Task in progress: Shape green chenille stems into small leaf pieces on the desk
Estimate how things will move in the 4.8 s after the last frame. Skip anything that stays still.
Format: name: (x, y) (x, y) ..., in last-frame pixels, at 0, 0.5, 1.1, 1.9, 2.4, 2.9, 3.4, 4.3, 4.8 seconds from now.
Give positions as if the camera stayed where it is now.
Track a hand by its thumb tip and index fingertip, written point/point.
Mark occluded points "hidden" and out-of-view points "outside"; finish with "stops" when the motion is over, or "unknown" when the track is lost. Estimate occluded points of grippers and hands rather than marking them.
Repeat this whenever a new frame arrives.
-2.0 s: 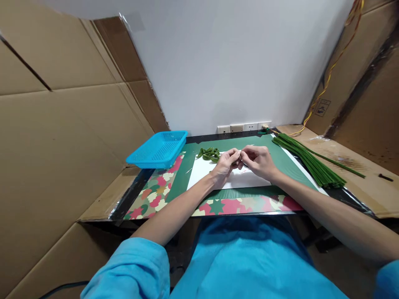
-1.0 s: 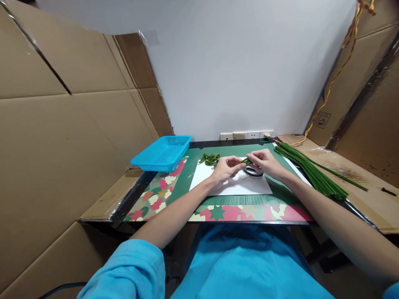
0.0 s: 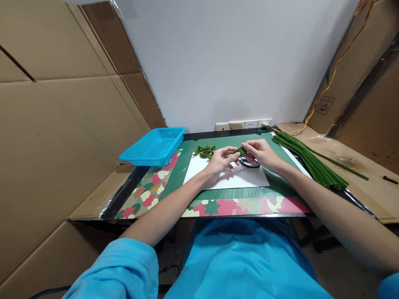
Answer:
left hand: (243, 154)/(240, 152) (236, 149)/(237, 153) (234, 147)/(236, 154) (233, 144)/(234, 151) (237, 149)/(236, 149) (239, 149)/(236, 155) (239, 151)/(234, 155) (235, 146)/(235, 151) (243, 155)/(238, 155)
right hand: (241, 144)/(249, 156) (245, 142)/(248, 151) (241, 148)/(242, 154) (242, 149)/(242, 154) (240, 151)/(239, 145) (236, 159)/(238, 158) (238, 157)/(239, 155) (237, 157)/(239, 157) (239, 153)/(241, 144)

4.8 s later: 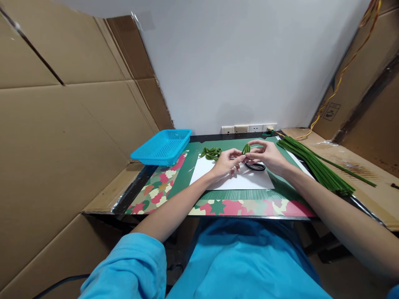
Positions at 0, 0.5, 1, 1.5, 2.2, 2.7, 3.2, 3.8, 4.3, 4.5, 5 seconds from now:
green chenille leaf piece: (246, 149) (246, 153) (245, 155) (244, 158) (244, 154) (245, 153) (244, 154) (247, 152) (221, 136) (210, 137) (206, 149)
left hand: (249, 156)/(244, 157) (249, 156)/(244, 158) (247, 154)/(244, 155) (248, 157)/(245, 160) (244, 151)/(243, 152) (244, 152)/(243, 147) (244, 153)/(240, 152) (247, 155)/(243, 153) (219, 137)/(217, 136) (208, 133)/(206, 134) (208, 142)/(205, 137)
right hand: (245, 154)/(247, 146) (247, 149)/(248, 149) (245, 151)/(245, 151) (243, 157)/(247, 161) (247, 151)/(248, 155) (249, 149)/(250, 154) (247, 150)/(247, 152) (250, 144)/(254, 152) (255, 139)/(257, 146) (257, 137)/(258, 145) (247, 155)/(253, 160)

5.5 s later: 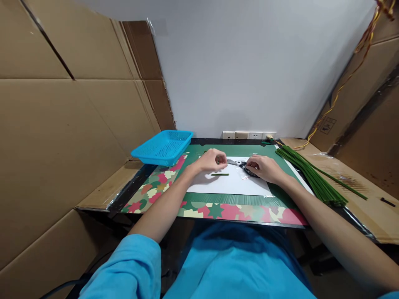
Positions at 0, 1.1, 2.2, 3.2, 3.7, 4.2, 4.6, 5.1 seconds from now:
black-handled scissors: (243, 166) (244, 165) (246, 152) (244, 156) (244, 155) (248, 152) (245, 156) (246, 155)
short green chenille stem: (220, 174) (223, 160) (220, 144) (223, 149) stops
left hand: (225, 165)/(223, 165) (226, 164)/(226, 162) (223, 143)/(224, 150) (229, 149)/(231, 154) stops
right hand: (248, 166)/(248, 168) (249, 169)/(247, 161) (247, 163)/(249, 151) (244, 167)/(243, 155) (246, 164)/(244, 154) (246, 163)/(247, 152) (244, 166)/(245, 154) (246, 164)/(244, 155)

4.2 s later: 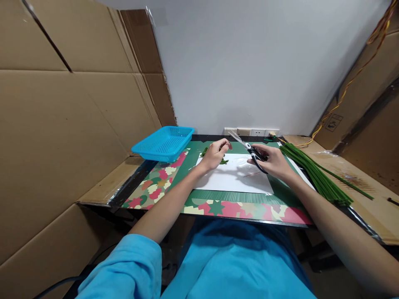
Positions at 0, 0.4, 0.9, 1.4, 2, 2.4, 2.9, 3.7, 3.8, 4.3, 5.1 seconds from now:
black-handled scissors: (250, 149) (248, 152) (248, 152) (250, 149) (251, 150) (252, 155) (251, 159) (248, 163) stops
short green chenille stem: (223, 146) (224, 146) (224, 146) (223, 146) (225, 144) (225, 152) (226, 151) (225, 156) (230, 156) (241, 159) (240, 157)
left hand: (230, 144)/(230, 150) (229, 146)/(231, 151) (231, 146)/(230, 152) (231, 146)/(229, 153) (230, 143)/(230, 152) (232, 142)/(229, 151) (229, 145)/(230, 150) (228, 147)/(231, 149) (230, 148)/(232, 150) (236, 157)/(239, 157) (240, 157)/(239, 153)
right hand: (248, 160)/(248, 149) (246, 163)/(246, 151) (248, 161)/(246, 152) (248, 159)/(247, 149) (247, 160)/(248, 148) (259, 161)/(254, 151) (259, 164)/(251, 157) (254, 166)/(252, 163) (254, 166)/(251, 163) (250, 164)/(241, 157) (249, 163)/(241, 159)

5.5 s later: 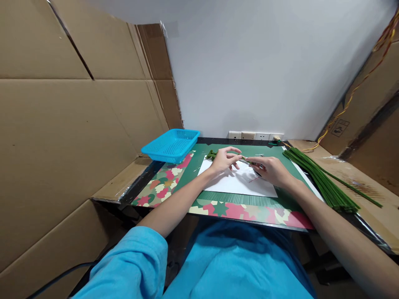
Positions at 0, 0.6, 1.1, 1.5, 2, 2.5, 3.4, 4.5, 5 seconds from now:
short green chenille stem: (244, 159) (245, 161) (247, 162) (246, 158) (246, 162) (248, 164) (251, 167) (247, 161) (247, 161)
left hand: (245, 156)/(241, 154) (248, 159)/(246, 159) (250, 160)/(247, 162) (251, 159)/(249, 163) (250, 162)/(250, 166) (250, 163)/(247, 165) (254, 169)/(253, 173) (252, 163)/(250, 166) (249, 161)/(248, 164)
right hand: (253, 166)/(244, 161) (254, 164)/(244, 165) (251, 165)/(247, 166) (252, 165)/(247, 153) (253, 166)/(243, 155) (251, 164)/(251, 167) (255, 173)/(257, 174) (249, 164)/(246, 158) (250, 164)/(248, 158)

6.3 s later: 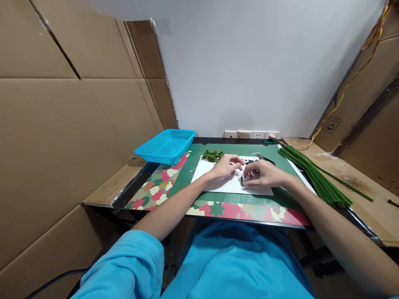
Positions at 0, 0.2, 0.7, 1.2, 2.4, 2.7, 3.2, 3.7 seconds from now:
short green chenille stem: (242, 180) (244, 183) (245, 163) (245, 159) stops
left hand: (242, 166)/(244, 166) (241, 165)/(244, 166) (238, 160)/(239, 166) (247, 162)/(246, 157) (247, 157)/(247, 154) (247, 156)/(248, 154) (249, 160)/(248, 156) (249, 160)/(248, 157)
right hand: (245, 184)/(247, 181) (250, 185)/(249, 187) (249, 165)/(249, 167) (247, 165)/(248, 164) (245, 162)/(245, 155) (246, 160)/(247, 157) stops

